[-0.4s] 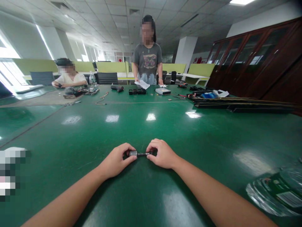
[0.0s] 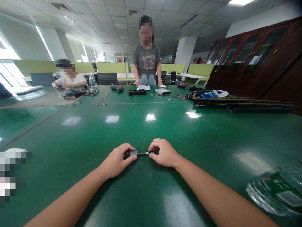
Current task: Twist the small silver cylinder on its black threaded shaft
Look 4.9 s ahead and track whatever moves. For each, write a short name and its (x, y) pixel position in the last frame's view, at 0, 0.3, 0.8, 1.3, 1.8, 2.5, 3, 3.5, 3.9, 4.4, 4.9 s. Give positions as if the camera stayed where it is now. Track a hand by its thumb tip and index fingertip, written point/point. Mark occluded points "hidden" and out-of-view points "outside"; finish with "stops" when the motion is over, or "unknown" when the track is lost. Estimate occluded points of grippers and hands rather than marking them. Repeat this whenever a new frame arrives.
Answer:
right hand: (151, 154)/(150, 153) (145, 157)/(143, 154) (144, 159)/(140, 156) (143, 161)/(138, 156) (143, 161)/(139, 156) (144, 160)/(142, 157) (145, 158)/(144, 156) (147, 157)/(146, 155) (150, 156)/(149, 155) (151, 154)/(150, 154) (144, 156)/(141, 153)

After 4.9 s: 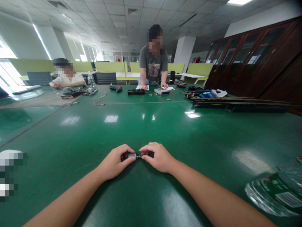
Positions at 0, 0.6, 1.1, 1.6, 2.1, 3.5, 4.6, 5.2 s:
right hand: (143, 157)/(139, 154) (141, 162)/(137, 158) (141, 162)/(139, 158) (141, 162)/(141, 157) (143, 160)/(143, 158) (147, 157)/(147, 155) (141, 161)/(137, 158) (142, 162)/(139, 158)

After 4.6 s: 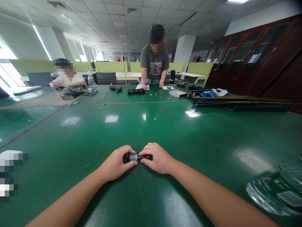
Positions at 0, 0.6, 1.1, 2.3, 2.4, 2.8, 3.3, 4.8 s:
right hand: (141, 161)/(138, 158) (142, 162)/(140, 158) (143, 161)/(143, 158) (150, 154)/(150, 153) (149, 156)/(149, 154) (143, 160)/(139, 154) (142, 160)/(140, 157) (143, 162)/(143, 159)

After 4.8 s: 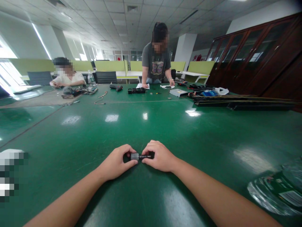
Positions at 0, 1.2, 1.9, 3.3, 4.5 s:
right hand: (144, 161)/(143, 158) (148, 157)/(149, 155) (145, 158)/(142, 152) (143, 160)/(141, 157) (146, 158)/(145, 156)

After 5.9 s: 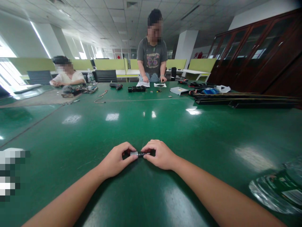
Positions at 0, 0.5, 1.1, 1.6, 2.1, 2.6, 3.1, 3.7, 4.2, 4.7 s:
right hand: (145, 157)/(141, 154) (143, 159)/(139, 155) (143, 159)/(141, 156) (146, 158)/(146, 156) (152, 155)/(152, 153) (146, 157)/(144, 152) (144, 158)/(141, 155) (142, 160)/(138, 155) (143, 160)/(140, 156) (142, 160)/(141, 156)

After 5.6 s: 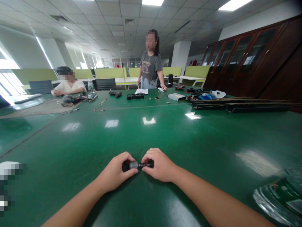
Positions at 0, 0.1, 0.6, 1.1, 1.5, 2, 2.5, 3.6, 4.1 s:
right hand: (143, 170)/(143, 166) (144, 170)/(143, 166) (146, 169)/(145, 165) (149, 166)/(148, 164) (153, 162)/(152, 161) (145, 168)/(140, 163) (144, 169)/(141, 166) stops

